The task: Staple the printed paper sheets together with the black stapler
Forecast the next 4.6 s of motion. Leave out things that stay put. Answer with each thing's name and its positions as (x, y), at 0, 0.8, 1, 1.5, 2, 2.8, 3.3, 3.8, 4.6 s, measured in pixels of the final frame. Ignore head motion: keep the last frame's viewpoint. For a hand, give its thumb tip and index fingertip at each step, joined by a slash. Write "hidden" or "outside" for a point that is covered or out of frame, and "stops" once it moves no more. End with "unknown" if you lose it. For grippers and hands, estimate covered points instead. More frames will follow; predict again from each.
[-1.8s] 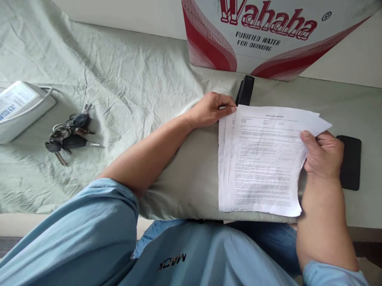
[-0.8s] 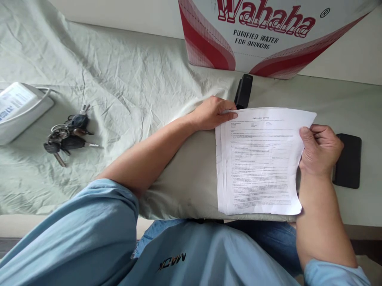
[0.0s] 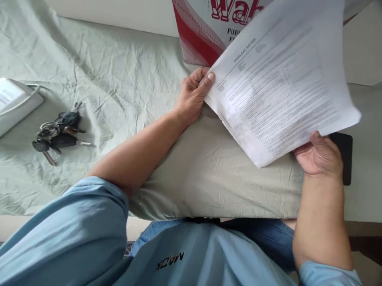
stack of printed white paper sheets: (282, 86) (291, 94) (296, 109) (297, 104) (268, 138) (250, 165) (250, 167) (252, 162) (252, 169)
left hand: (216, 66)/(214, 83) (231, 106)/(217, 98) (228, 120)/(220, 108) (233, 107)/(218, 105) (235, 116)/(216, 121) (217, 111)/(220, 104) (217, 109)/(225, 111) (220, 106)/(232, 93) (225, 106)/(236, 97)
right hand: (303, 133)/(306, 115) (331, 150)/(351, 125) (299, 146)/(334, 115) (292, 141)/(312, 122) (325, 143)/(305, 130) unknown

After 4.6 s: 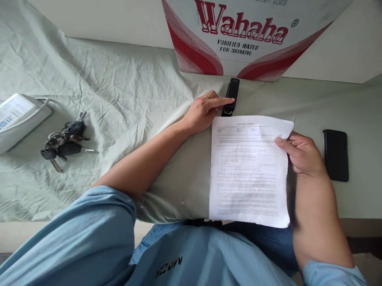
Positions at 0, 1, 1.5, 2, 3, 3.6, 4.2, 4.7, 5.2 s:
stack of printed white paper sheets: (250, 169) (256, 162) (255, 161) (253, 162) (282, 103) (284, 99) (284, 100) (266, 119) (254, 160)
left hand: (221, 110)/(231, 101) (227, 119)/(214, 121) (229, 101)/(217, 119) (228, 120)/(219, 124) (226, 120)/(219, 111) unknown
right hand: (272, 138)/(271, 136) (281, 131)/(285, 129) (281, 131)/(285, 132) (280, 128)/(281, 139) (302, 151)/(335, 108) (291, 143)/(311, 112) (304, 144)/(330, 100) (319, 134)/(309, 129) (276, 136)/(278, 145)

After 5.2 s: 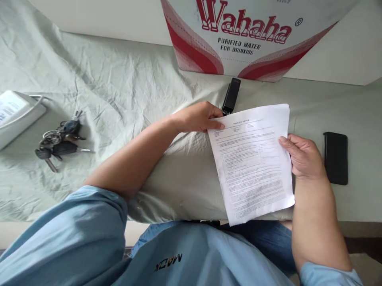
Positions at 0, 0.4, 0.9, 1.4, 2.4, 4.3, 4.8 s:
left hand: (222, 131)/(219, 129) (217, 120)/(217, 120) (217, 122)/(217, 122) (217, 120)/(217, 122) (215, 112)/(223, 95) (232, 110)/(203, 115) (233, 118)/(212, 122)
right hand: (276, 138)/(278, 147) (272, 140)/(274, 148) (272, 140)/(277, 150) (273, 133)/(279, 139) (272, 135)/(278, 140) (275, 136)/(279, 132) (283, 133)/(284, 142)

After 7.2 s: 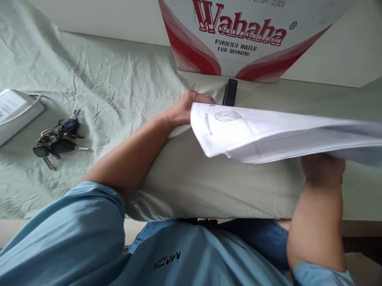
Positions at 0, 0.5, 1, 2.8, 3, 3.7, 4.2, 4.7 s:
stack of printed white paper sheets: (281, 135) (281, 125) (287, 114) (245, 163) (248, 163) (252, 164) (249, 163) (249, 161)
right hand: (291, 140)/(304, 131) (294, 145)/(321, 122) (279, 146)/(303, 116) (267, 137)/(272, 143) (267, 137)/(273, 143) (270, 136)/(276, 142) stops

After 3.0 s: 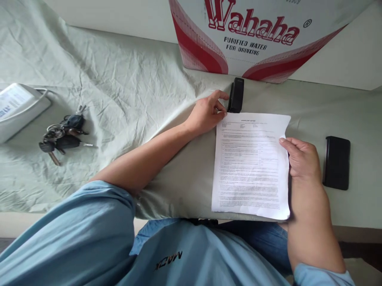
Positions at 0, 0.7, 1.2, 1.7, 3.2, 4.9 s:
stack of printed white paper sheets: (252, 164) (256, 166) (254, 165) (254, 163) (268, 136) (269, 120)
left hand: (221, 115)/(226, 106) (221, 114)/(224, 106) (220, 111)/(224, 109) (223, 109)/(232, 95) (232, 105)/(209, 110) (226, 91)/(214, 109)
right hand: (273, 139)/(278, 145) (276, 138)/(281, 144) (275, 138)/(280, 144) (277, 135)/(282, 142) (347, 143)/(305, 137) (306, 135)/(310, 133)

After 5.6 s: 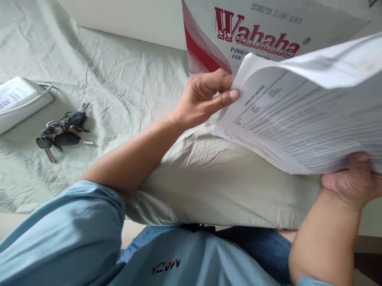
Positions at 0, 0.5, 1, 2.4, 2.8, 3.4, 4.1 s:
stack of printed white paper sheets: (304, 111) (296, 138) (298, 118) (258, 169) (258, 173) (259, 168) (259, 167)
left hand: (244, 93)/(236, 98) (236, 124)/(237, 115) (234, 117)/(225, 116) (219, 119)/(226, 119) (220, 117)/(231, 118) (223, 117)/(240, 102) (230, 95)/(227, 111)
right hand: (344, 144)/(366, 140) (332, 152)/(330, 144) (291, 152)/(309, 131) (272, 148)/(278, 152) unknown

